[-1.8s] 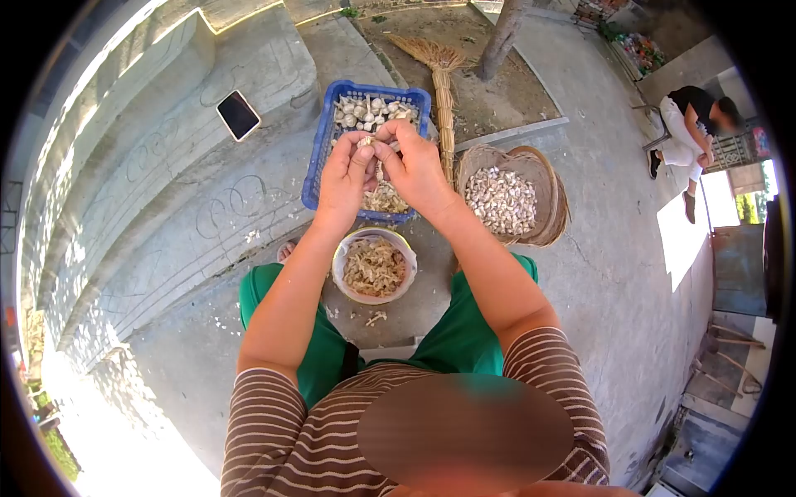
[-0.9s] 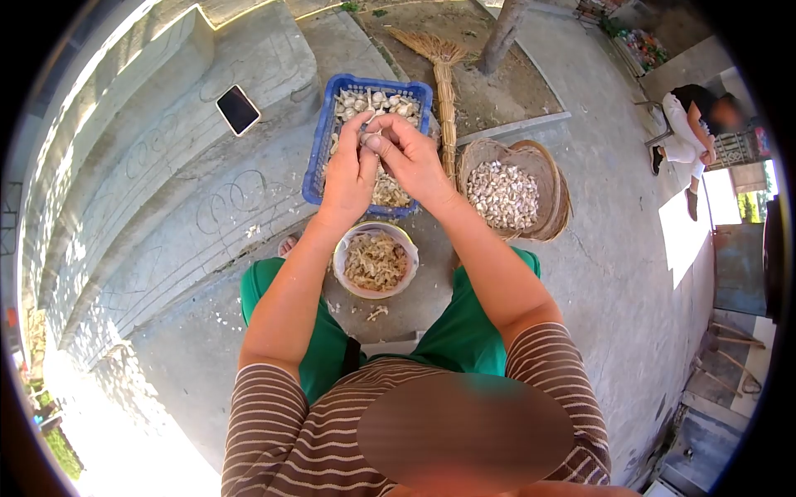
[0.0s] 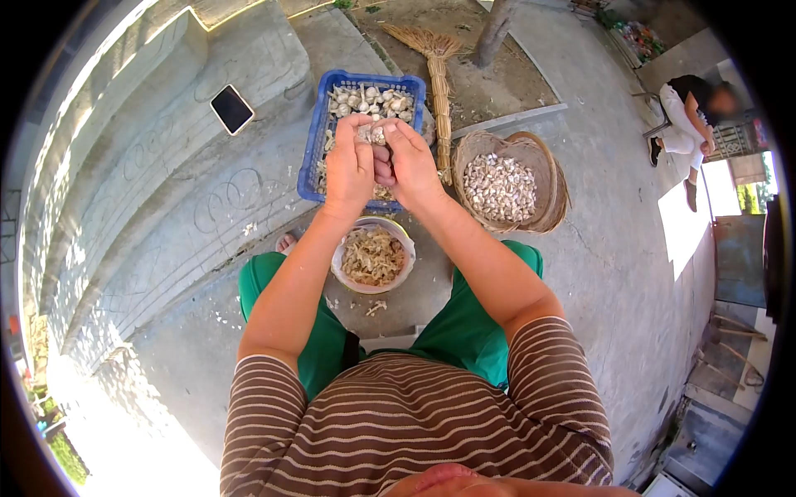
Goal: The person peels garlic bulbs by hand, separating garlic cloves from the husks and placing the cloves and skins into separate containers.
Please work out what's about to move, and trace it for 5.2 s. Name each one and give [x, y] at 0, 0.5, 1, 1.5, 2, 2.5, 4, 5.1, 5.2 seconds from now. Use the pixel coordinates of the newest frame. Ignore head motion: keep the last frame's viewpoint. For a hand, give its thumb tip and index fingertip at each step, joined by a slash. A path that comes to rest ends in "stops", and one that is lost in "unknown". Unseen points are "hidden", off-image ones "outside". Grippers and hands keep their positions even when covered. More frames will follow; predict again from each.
garlic bulb: [374, 134] [377, 126] [374, 129] [375, 134] [377, 137] [400, 148] hidden hidden hidden
left hand: [366, 142]/[374, 124] [370, 125]/[376, 130] [363, 124]/[376, 128] [365, 129]/[376, 131] [372, 132]/[378, 132] [394, 146]/[388, 141] [314, 111]/[325, 107] [365, 123]/[377, 128] [366, 123]/[378, 126]
right hand: [388, 128]/[377, 133] [384, 123]/[383, 123] [390, 123]/[390, 124] [388, 125]/[386, 126] [377, 129]/[381, 133] [401, 130]/[397, 137] [376, 136]/[377, 125] [372, 130]/[367, 121] [374, 132]/[365, 122]

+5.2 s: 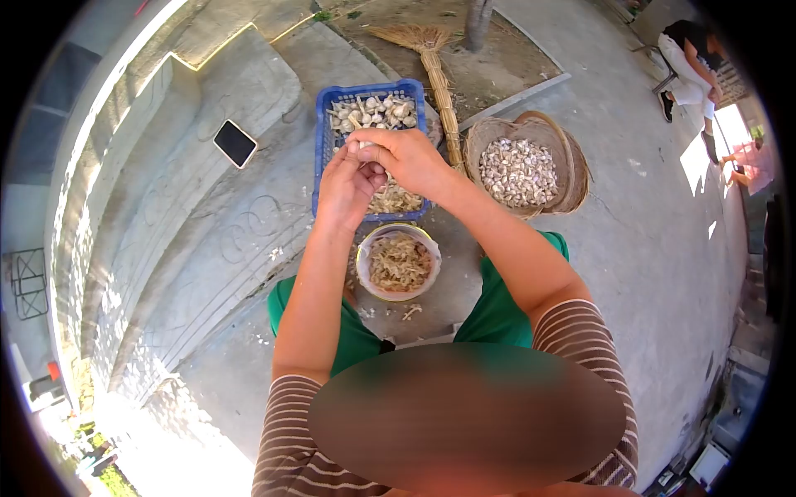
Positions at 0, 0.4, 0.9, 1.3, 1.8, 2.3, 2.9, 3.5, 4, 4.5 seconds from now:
garlic bulb: [364, 148] [359, 142] [376, 152] [385, 154] [370, 146] [375, 140] [377, 148] [370, 140] [356, 143] [352, 140]
left hand: [355, 143]/[369, 143] [358, 149]/[348, 144] [385, 156]/[377, 141] [395, 162]/[388, 142] [380, 155]/[365, 130] [372, 148]/[368, 130] [389, 155]/[378, 140] [372, 146]/[366, 133] [348, 141]/[350, 131] [358, 146]/[357, 126]
right hand: [364, 152]/[354, 142] [391, 148]/[382, 138] [384, 143]/[386, 139] [405, 115]/[399, 123] [381, 137]/[378, 140] [383, 140]/[385, 140] [379, 136]/[385, 143] [395, 126]/[379, 131] [379, 144]/[369, 137] [388, 125]/[382, 144]

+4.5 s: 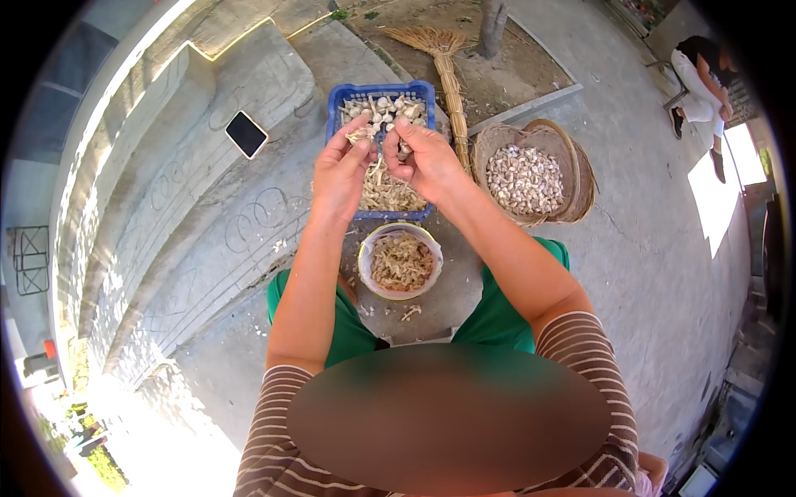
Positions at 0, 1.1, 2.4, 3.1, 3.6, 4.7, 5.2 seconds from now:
garlic bulb: [359, 134] [379, 138] [377, 143] [380, 142] [379, 140] [383, 138] [374, 136]
left hand: [365, 140]/[366, 121] [378, 144]/[377, 127] [359, 141]/[369, 122] [371, 134]/[374, 141] [363, 128]/[374, 136] [376, 138]/[381, 142] [367, 137]/[369, 145]
right hand: [395, 121]/[389, 139] [380, 147]/[386, 134] [389, 135]/[372, 136] [385, 137]/[384, 135] [387, 133]/[382, 134] [393, 128]/[389, 136] [387, 131]/[380, 128]

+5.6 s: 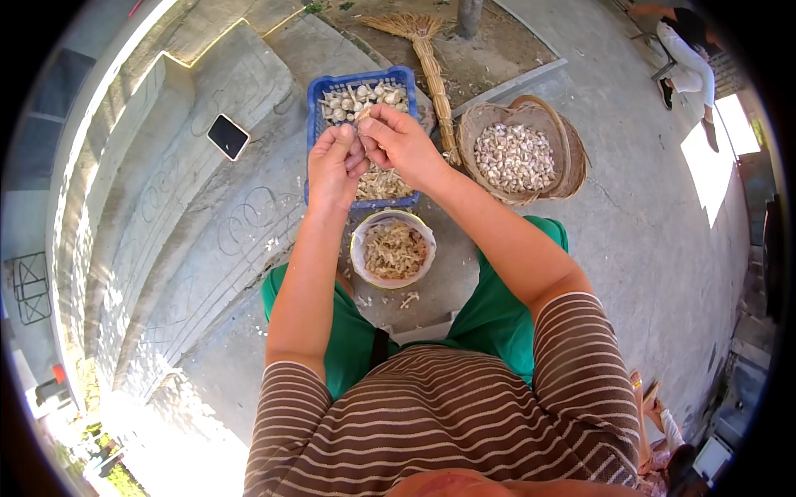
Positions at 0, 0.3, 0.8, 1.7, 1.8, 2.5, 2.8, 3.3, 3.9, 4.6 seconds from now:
garlic bulb: [358, 127] [365, 136] [375, 142] [389, 134] [389, 135] [380, 135] hidden hidden hidden hidden
left hand: [345, 126]/[348, 137] [335, 124]/[351, 123] [359, 130]/[362, 137] [316, 122]/[333, 136] [314, 124]/[339, 129] [308, 124]/[343, 118] [331, 121]/[371, 112] [332, 124]/[354, 121] [297, 128]/[311, 121] [301, 123]/[308, 116]
right hand: [362, 126]/[359, 129] [370, 123]/[354, 117] [373, 128]/[351, 119] [382, 118]/[377, 127] [384, 117]/[374, 128] [367, 133]/[353, 121] [363, 155]/[372, 146] [487, 127]/[493, 125] [386, 137]/[385, 137] [359, 111]/[359, 112]

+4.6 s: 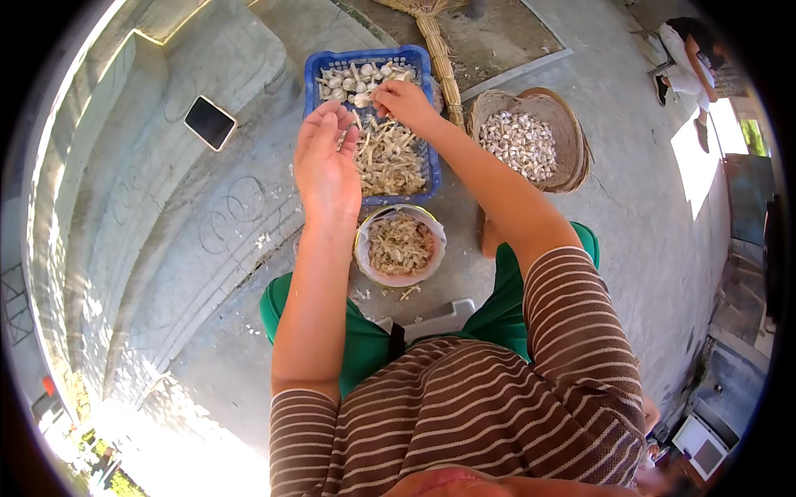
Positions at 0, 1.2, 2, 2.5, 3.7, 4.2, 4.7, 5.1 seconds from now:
garlic bulb with long stem: [362, 99] [388, 158] [367, 161] [383, 158] [419, 158] stops
left hand: [327, 115]/[333, 106] [376, 150]/[396, 147] [347, 144]/[370, 152] [364, 144]/[384, 143] [409, 163]/[414, 147] [416, 172]/[406, 155] [416, 169]/[411, 156] [411, 159]/[408, 154]
right hand: [377, 96]/[376, 97] [406, 161]/[408, 162] [413, 148]/[417, 139] [397, 146]/[384, 140] [423, 141]/[421, 141] [422, 151]/[420, 145] [427, 150]/[426, 149] [423, 147]/[427, 146]

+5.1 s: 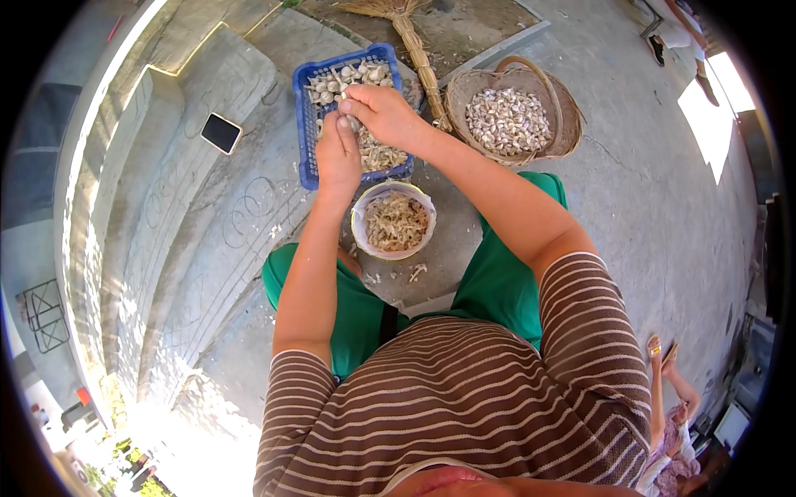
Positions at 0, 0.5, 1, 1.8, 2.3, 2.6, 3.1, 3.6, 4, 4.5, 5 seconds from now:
garlic bulb with long stem: [352, 122] [351, 123] [345, 117] [339, 119] stops
left hand: [344, 119]/[348, 119] [339, 118]/[353, 120] [327, 115]/[344, 118] [336, 114]/[344, 116] [329, 113]/[345, 111] [322, 112]/[333, 109] [328, 111]/[339, 109] [331, 116]/[342, 105] [335, 117]/[344, 106] [330, 117]/[343, 105] [323, 111]/[333, 110]
right hand: [343, 106]/[351, 106] [343, 108]/[353, 107] [342, 97]/[342, 104] [337, 116]/[345, 110] [349, 101]/[348, 109] [339, 108]/[342, 111] [339, 115]/[353, 116] [344, 112]/[350, 118] [344, 111]/[346, 122] [347, 107]/[331, 117] [349, 102]/[353, 123]

